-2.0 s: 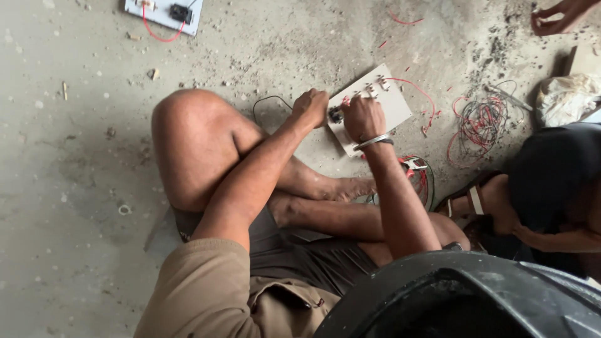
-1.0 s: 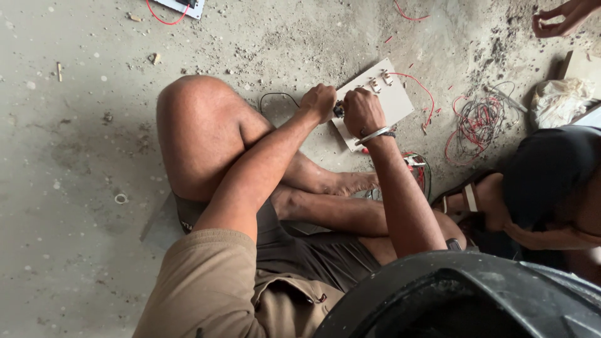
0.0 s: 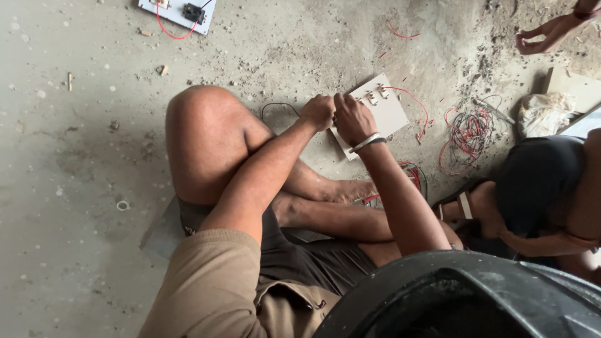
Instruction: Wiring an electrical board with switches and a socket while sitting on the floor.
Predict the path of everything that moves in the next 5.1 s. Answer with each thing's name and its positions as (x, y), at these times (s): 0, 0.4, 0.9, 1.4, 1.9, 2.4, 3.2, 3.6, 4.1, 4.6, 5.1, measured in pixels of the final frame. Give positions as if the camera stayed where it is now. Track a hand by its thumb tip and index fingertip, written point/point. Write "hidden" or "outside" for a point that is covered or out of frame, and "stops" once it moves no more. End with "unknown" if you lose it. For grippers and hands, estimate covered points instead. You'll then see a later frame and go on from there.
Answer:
beige switchboard with four switches: (367, 115) (367, 115) (367, 115) (367, 115) (367, 115) (367, 115) (367, 115) (367, 115) (367, 115) (367, 115) (378, 135)
thin black wire: (278, 103) (279, 104) (284, 108) (282, 113) (287, 116) (282, 113) (288, 107) (284, 112) (296, 128) (309, 147) (324, 149)
left hand: (332, 117)/(327, 109) (333, 116)/(331, 108) (342, 127)/(335, 114) (333, 134)/(330, 125) (336, 132)/(337, 124) (338, 126)/(339, 116) (341, 122)/(341, 115) (344, 123)/(337, 114) (338, 131)/(343, 132) (347, 141)/(351, 136) (348, 143)/(343, 136)
right hand: (339, 115)/(339, 104) (342, 110)/(346, 99) (347, 122)/(350, 117) (342, 127)/(349, 114) (344, 130)/(348, 122) (344, 125)/(344, 122) (351, 126)/(351, 125) (350, 117)/(352, 118) (350, 155)/(347, 154) (333, 146)/(330, 140) (366, 165)/(349, 162)

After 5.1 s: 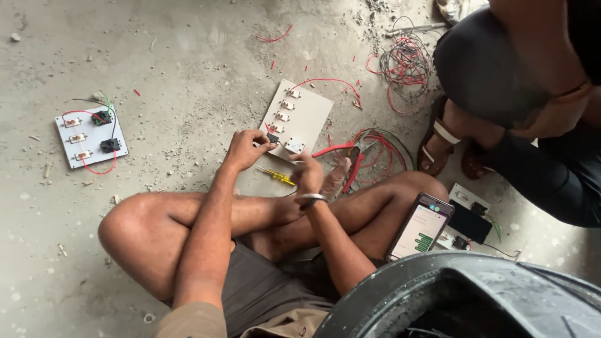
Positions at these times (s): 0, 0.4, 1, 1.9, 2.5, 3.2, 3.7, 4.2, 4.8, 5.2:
beige switchboard with four switches: (295, 121) (292, 119) (267, 124) stops
red-handled pliers: (351, 154) (351, 154) (351, 154) (343, 146) (309, 149) (284, 181) (287, 178) stops
thin black wire: (261, 164) (274, 157) (289, 147) (304, 161) (301, 162) (297, 156) (302, 159) (307, 154) (297, 158) (299, 162)
left hand: (274, 147)/(268, 144) (271, 149)/(261, 150) (282, 148)/(281, 145) (285, 139)/(285, 138) (281, 139)/(278, 143) (278, 141)/(276, 146) (274, 138)/(276, 145) (274, 149)/(274, 147) (274, 151)/(275, 151) (276, 157)/(277, 154)
right hand: (304, 151)/(289, 159) (305, 148)/(306, 162) (289, 145)/(297, 150) (357, 123)/(366, 125) (320, 141)/(316, 140) (286, 175)/(275, 182) (283, 171)/(280, 187) (281, 172)/(288, 181) (286, 171)/(277, 176) (284, 172)/(280, 183)

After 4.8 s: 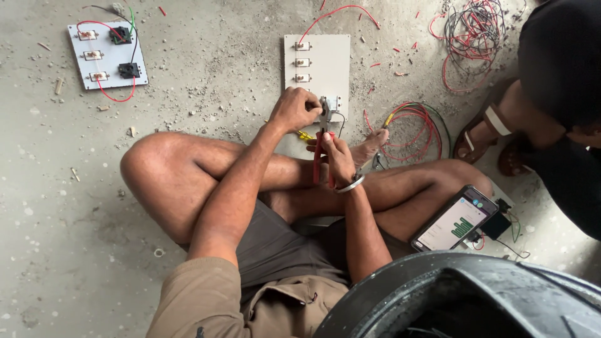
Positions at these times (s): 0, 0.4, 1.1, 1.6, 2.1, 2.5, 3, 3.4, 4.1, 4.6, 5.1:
red-handled pliers: (324, 137) (327, 138) (328, 150) (329, 151) (332, 149) (331, 152) (354, 158) (329, 167) (330, 151) stops
thin black wire: (343, 122) (344, 127) (347, 145) (348, 142) (351, 135) (344, 147) (335, 161) (349, 137) (361, 144) stops
left hand: (318, 109)/(320, 109) (320, 117)/(321, 114) (323, 127)/(324, 122) (321, 127)/(323, 125) (326, 123)/(328, 120) (327, 125)/(329, 119) (320, 116)/(320, 112) (319, 121)/(318, 116) (323, 123)/(322, 121) (319, 130)/(322, 124) (321, 130)/(321, 132)
right hand: (327, 134)/(315, 136) (324, 135)/(318, 144) (322, 152)/(320, 157) (321, 149)/(321, 158) (320, 148)/(331, 151) (323, 147)/(321, 159) (351, 148)/(349, 150) (327, 163)/(322, 147) (321, 162)/(321, 148) (327, 163)/(330, 139) (324, 155)/(330, 145)

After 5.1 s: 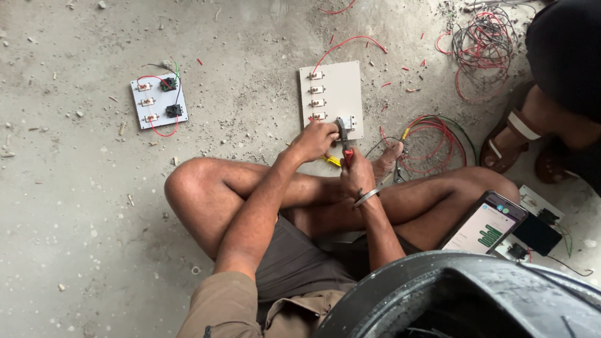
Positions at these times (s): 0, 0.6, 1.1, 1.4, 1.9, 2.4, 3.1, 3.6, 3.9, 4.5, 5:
red-handled pliers: (347, 152) (352, 165) (348, 178) stops
thin black wire: (376, 146) (376, 147) (372, 149) (360, 140) (357, 141) (356, 138) stops
left hand: (338, 136)/(339, 138) (348, 142)/(330, 141) (336, 124)/(340, 125) (347, 132)/(348, 130) (348, 137)/(350, 134) (345, 136)/(347, 134) stops
right hand: (344, 160)/(349, 150) (346, 160)/(341, 159) (345, 185)/(356, 173) (351, 145)/(366, 126) (361, 135)/(358, 141) (354, 141)/(356, 139) (356, 142)/(356, 144) (348, 144)/(356, 141) (356, 142)/(352, 148) (349, 142)/(354, 140) (358, 139)/(350, 146)

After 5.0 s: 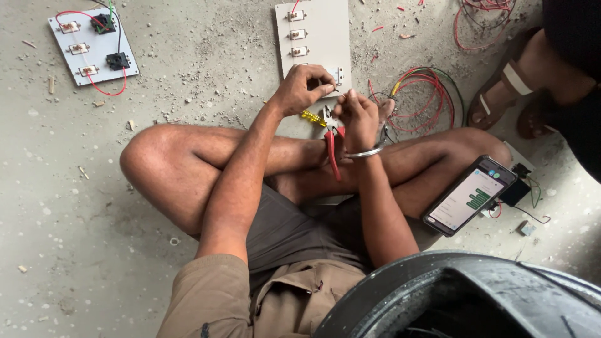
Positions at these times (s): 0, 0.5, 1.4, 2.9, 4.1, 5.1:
right hand: (349, 92)/(340, 101) (339, 97)/(340, 96) (343, 91)/(340, 90) (345, 89)/(342, 90) (346, 94)/(347, 95) (480, 221)/(506, 194)

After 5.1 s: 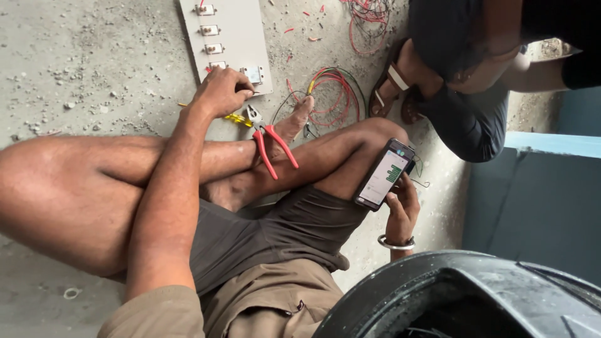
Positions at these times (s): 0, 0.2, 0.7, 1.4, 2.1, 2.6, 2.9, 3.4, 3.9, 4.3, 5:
black smartphone: (384, 175) (385, 173) (386, 171) (384, 169) (385, 167) (386, 168) (385, 168) (385, 169) (386, 169) (384, 174) (495, 148)
right hand: (388, 196)/(402, 171) (381, 195)/(407, 164) (376, 194)/(408, 160) (383, 199)/(403, 159) (376, 192)/(401, 156) (381, 185)/(402, 155) (386, 186)/(402, 156) (393, 186)/(403, 156) (402, 178)/(407, 159) (408, 174)/(396, 172) (512, 136)/(504, 131)

